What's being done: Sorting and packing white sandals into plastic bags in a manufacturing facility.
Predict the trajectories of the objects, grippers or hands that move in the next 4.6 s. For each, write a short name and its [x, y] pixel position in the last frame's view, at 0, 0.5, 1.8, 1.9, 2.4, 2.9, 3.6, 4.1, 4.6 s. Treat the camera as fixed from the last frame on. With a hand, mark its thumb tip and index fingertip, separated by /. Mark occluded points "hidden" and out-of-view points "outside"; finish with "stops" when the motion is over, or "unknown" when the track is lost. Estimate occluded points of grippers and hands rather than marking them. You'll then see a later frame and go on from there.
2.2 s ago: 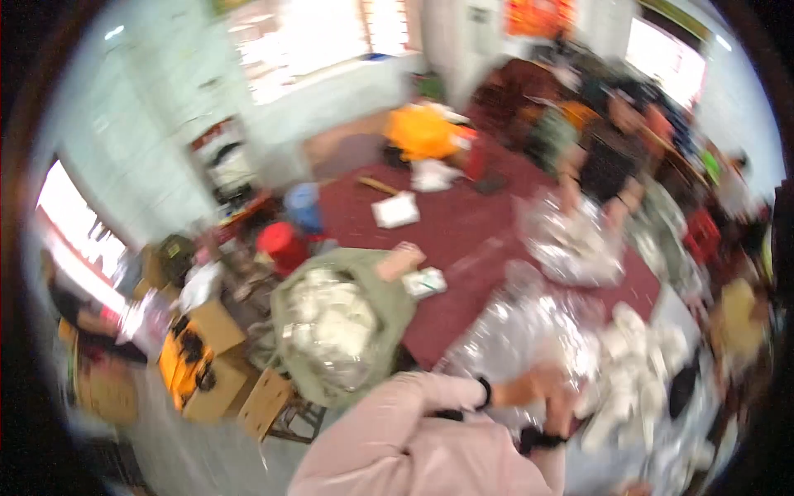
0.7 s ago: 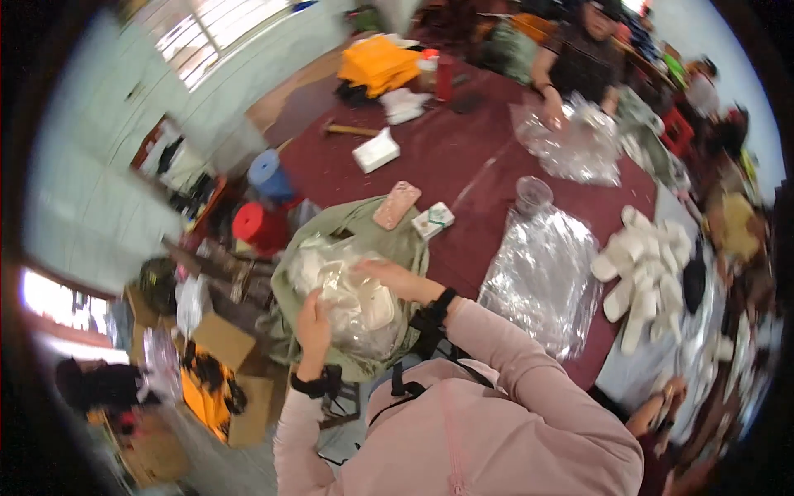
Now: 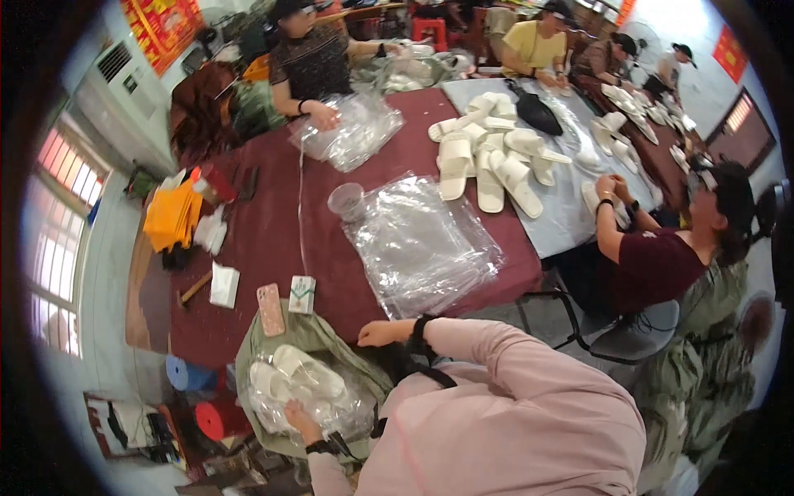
bagged pair of white sandals: [298, 379] [296, 401] [287, 441] [294, 455] [314, 438] [302, 447] [304, 418] [304, 418] hidden
green woven sack: [308, 387] [308, 387] [323, 371] [323, 383] [324, 373] [317, 391] [323, 379] [312, 399] [291, 381]
left hand: [292, 401]/[291, 396] [256, 395]/[252, 379] [359, 451]/[350, 453] [360, 458]/[351, 458] [366, 459]/[355, 464] [324, 488]/[324, 487] [334, 478]/[320, 473] [287, 461]/[283, 463] [356, 290]/[352, 283]
right hand: [358, 344]/[360, 344] [340, 367]/[314, 329] [324, 412]/[316, 415] [327, 427]/[316, 430] [327, 429]/[330, 430] [314, 433]/[307, 423] [384, 303]/[385, 294] [436, 291]/[437, 277] [450, 282]/[449, 273]

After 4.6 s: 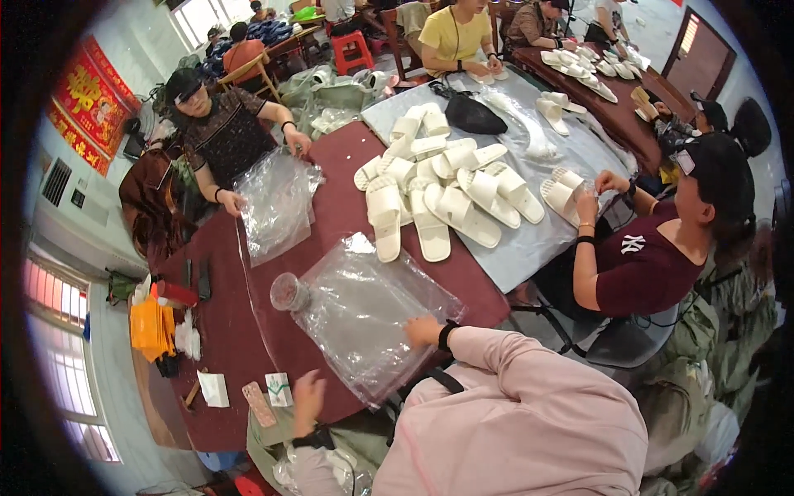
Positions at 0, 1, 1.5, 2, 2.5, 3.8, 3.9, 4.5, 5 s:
pair of white sandals: [386, 216] [391, 211] [385, 217] [404, 206] [419, 239] [396, 315] [392, 316] [383, 317] [401, 306]
left hand: [319, 383]/[314, 375] [405, 369]/[398, 349] [404, 375]/[398, 354] [400, 376]/[398, 357] [406, 347]/[405, 338] [400, 378]/[394, 358] [398, 379]/[392, 360] [388, 379]/[386, 362] [386, 372]/[388, 357]
right hand: [412, 341]/[410, 330] [394, 237]/[392, 244] [385, 249]/[386, 251] [422, 241]/[413, 237] [466, 278]/[448, 267] [429, 342]/[427, 339] [423, 337]/[421, 330] [398, 340]/[387, 319] [416, 320]/[406, 299]

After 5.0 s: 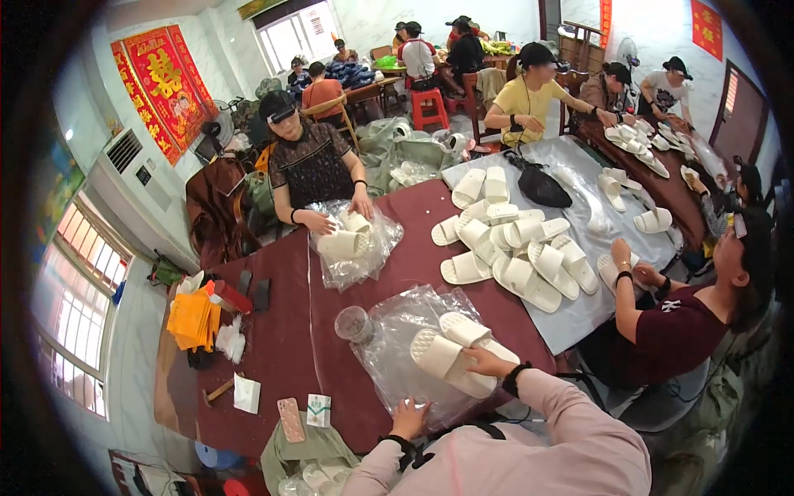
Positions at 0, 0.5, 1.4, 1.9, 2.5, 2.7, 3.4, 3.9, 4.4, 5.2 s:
pair of white sandals: [462, 353] [480, 358] [497, 355] [515, 362] [480, 388] [480, 377] [487, 368] [502, 355] [520, 375] [536, 356]
clear plastic bag: [407, 353] [407, 353] [425, 347] [429, 340] [427, 341] [425, 342] [418, 328] [419, 318] [443, 327] [457, 330]
left hand: [426, 416]/[432, 402] [428, 411]/[435, 398] [434, 400]/[440, 388] [437, 385]/[439, 381] [435, 374]/[433, 354] [434, 373]/[436, 348] [437, 364]/[444, 346] [434, 319]/[440, 311] [464, 322]/[464, 335] [491, 339]/[503, 327]
right hand: [468, 371]/[461, 350] [477, 382]/[473, 365] [512, 358]/[504, 348] [532, 358]/[525, 349] [482, 383]/[476, 382] [478, 375]/[477, 374] [477, 381]/[475, 377] [508, 362]/[507, 357] [531, 378]/[525, 368] [531, 369]/[531, 364]

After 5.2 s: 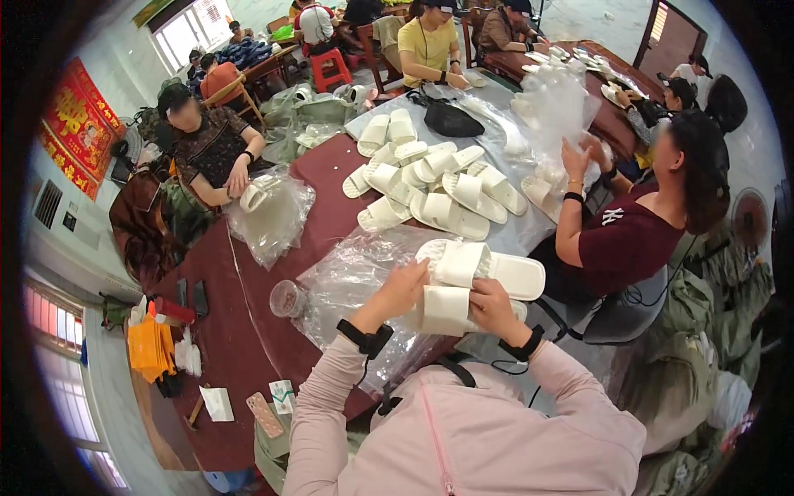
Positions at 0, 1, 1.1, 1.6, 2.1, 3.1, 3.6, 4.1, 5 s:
pair of white sandals: [471, 288] [338, 328] [326, 343] [289, 378] stops
clear plastic bag: [378, 279] [279, 339] [269, 356] [264, 372] stops
stack of clear plastic bags: [552, 118] [552, 118] [552, 118] [552, 118] [381, 277] [377, 273] [385, 271] [374, 271] [337, 269]
left hand: [420, 280]/[430, 265] [389, 353]/[400, 330] [371, 364]/[380, 344] [308, 397]/[306, 389] [365, 325]/[343, 327] [374, 303]/[375, 300] [374, 296]/[377, 294] [330, 319]/[335, 310] [292, 312]/[290, 296]
right hand: [471, 303]/[469, 297] [369, 360]/[353, 346] [353, 373]/[334, 363] [334, 382]/[321, 376] [416, 284]/[416, 260] [383, 318]/[381, 267] [414, 261]/[405, 249] [327, 305]/[349, 286] [365, 262]/[361, 201]

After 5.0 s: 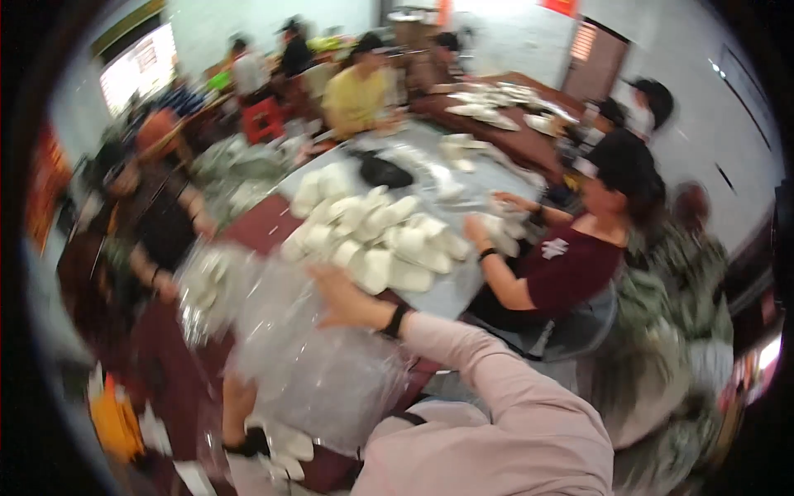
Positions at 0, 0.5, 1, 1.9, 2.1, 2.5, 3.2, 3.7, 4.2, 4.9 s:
stack of clear plastic bags: [298, 341] [274, 344] [269, 355] [339, 346] [348, 340] [358, 322] [326, 363] [327, 360] [333, 365] [333, 365]
small round clear plastic tub: [243, 369] [243, 369] [243, 369] [243, 369] [243, 369] [243, 369] [243, 369] [243, 369] [246, 363] [225, 352]
left hand: [255, 382]/[251, 366] [280, 384]/[287, 351] [261, 377]/[251, 338] [313, 381]/[297, 382] [326, 377]/[308, 377] [339, 380]/[330, 374] [316, 427]/[306, 422] [332, 390]/[306, 369] [266, 374]/[240, 356] [252, 359]/[219, 348]
right hand: [321, 327]/[311, 268] [338, 320]/[312, 297] [353, 330]/[324, 298] [391, 306]/[389, 310] [398, 299]/[397, 302] [407, 285]/[402, 288] [355, 327]/[370, 304] [363, 335]/[359, 307] [349, 392]/[331, 368] [344, 392]/[326, 369]

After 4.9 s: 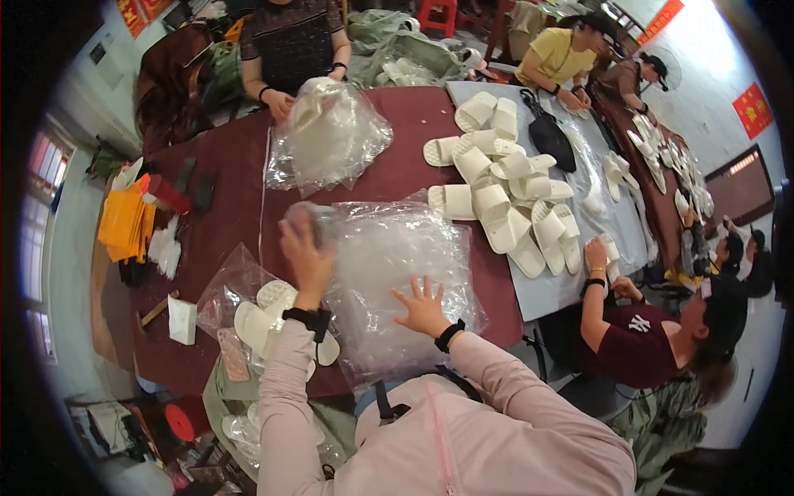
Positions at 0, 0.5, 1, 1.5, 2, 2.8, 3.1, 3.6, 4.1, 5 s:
green woven sack: [246, 428] [246, 428] [246, 428] [246, 428] [246, 428] [246, 428] [246, 428] [246, 428] [281, 438] [284, 415]
pair of white sandals: [273, 322] [273, 322] [273, 322] [278, 333] [281, 324] [274, 347] [300, 427] [355, 482] [328, 490] [271, 480]
clear plastic bag: [248, 301] [248, 301] [248, 301] [255, 316] [256, 308] [261, 331] [295, 412] [342, 478] [324, 485] [272, 457]
small round clear plastic tub: [310, 224] [387, 259] [389, 265] [389, 265] [389, 265] [389, 265] [389, 265] [389, 265] hidden hidden
left hand: [332, 243]/[304, 215] [394, 273]/[401, 247] [386, 355]/[383, 336] [326, 364]/[293, 359] [289, 356]/[273, 350] [229, 373]/[221, 365] [256, 463]/[247, 450] outside [325, 472]/[319, 474] [304, 464]/[308, 462]
right hand: [398, 320]/[395, 289] [428, 329]/[423, 306] [403, 362]/[397, 356] [374, 379]/[367, 371] [342, 343]/[335, 319] [266, 297]/[276, 292] [293, 392]/[305, 384] [334, 475]/[347, 465] [315, 491]/[314, 484] [222, 475]/[218, 472]

